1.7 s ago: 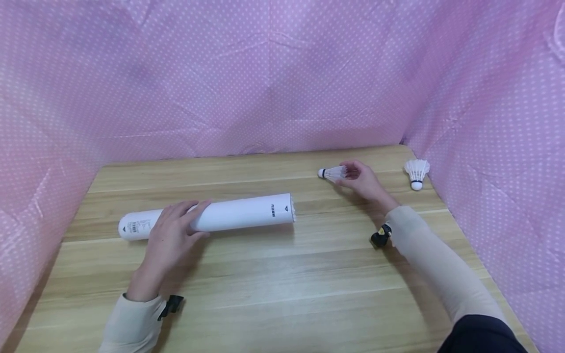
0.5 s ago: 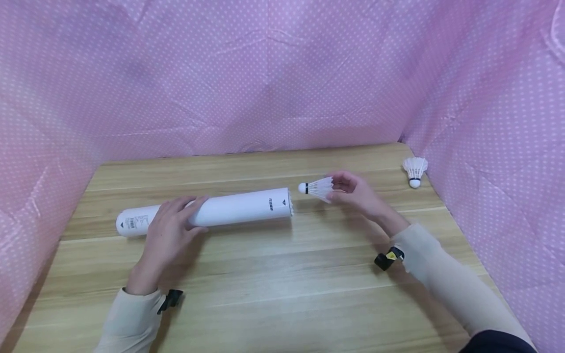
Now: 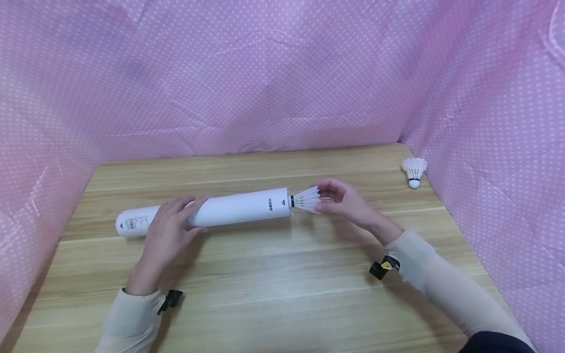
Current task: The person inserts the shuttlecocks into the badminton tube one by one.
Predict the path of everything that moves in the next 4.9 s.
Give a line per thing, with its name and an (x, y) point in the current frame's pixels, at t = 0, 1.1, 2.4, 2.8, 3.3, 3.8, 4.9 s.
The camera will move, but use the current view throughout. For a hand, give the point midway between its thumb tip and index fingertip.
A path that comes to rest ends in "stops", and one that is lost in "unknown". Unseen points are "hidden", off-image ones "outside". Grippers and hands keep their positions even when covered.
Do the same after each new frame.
white feather shuttlecock: (305, 200) (294, 201) (293, 201) (293, 201) (293, 200) (293, 201) hidden
right hand: (312, 199) (298, 198) stops

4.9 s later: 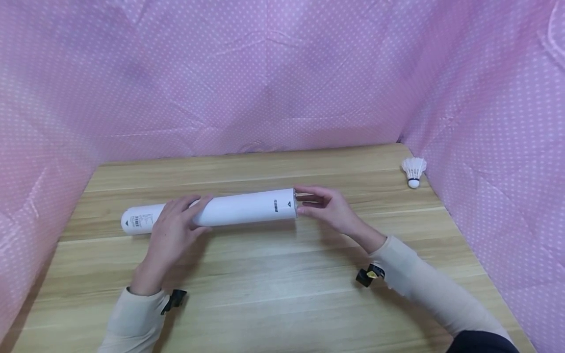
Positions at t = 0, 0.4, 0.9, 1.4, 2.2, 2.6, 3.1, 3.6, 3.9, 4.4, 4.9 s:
white feather shuttlecock: (413, 172) (413, 172) (413, 172) (412, 170) (410, 168) (390, 175) (382, 188) hidden hidden hidden hidden
right hand: (294, 201) (292, 201) (316, 189) (384, 155) (381, 170) (376, 167) (372, 175) (373, 195) (376, 199) (382, 201) (383, 201)

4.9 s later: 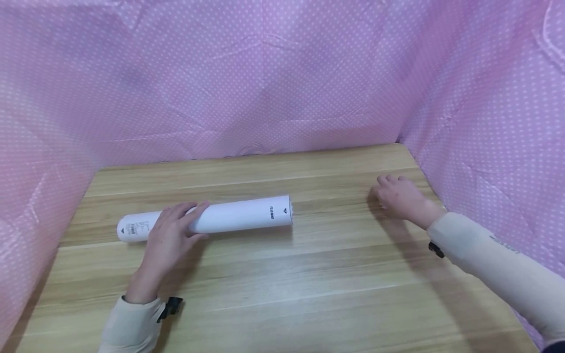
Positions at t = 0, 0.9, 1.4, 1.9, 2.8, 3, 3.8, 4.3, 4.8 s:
white feather shuttlecock: hidden hidden hidden hidden (354, 183) (343, 186) (304, 205) (297, 204) (294, 204)
right hand: (382, 201) (387, 199) (387, 193) (385, 192) (359, 179) (353, 180) (314, 199) (299, 199) (299, 202)

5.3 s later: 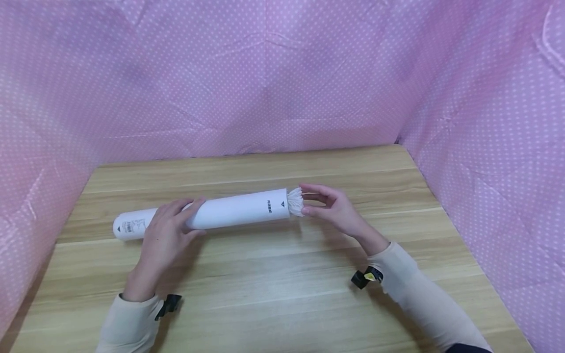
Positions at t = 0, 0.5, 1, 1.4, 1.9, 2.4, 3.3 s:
white shuttlecock tube: (202, 214) (209, 213) (208, 213) (208, 213) (207, 213) (206, 213) (205, 193)
left hand: (199, 218) (204, 218) (204, 218) (204, 218) (204, 219) (203, 218) (205, 195)
right hand: (299, 199) (294, 201) (296, 200) (294, 201) (293, 201) (292, 201) (317, 195)

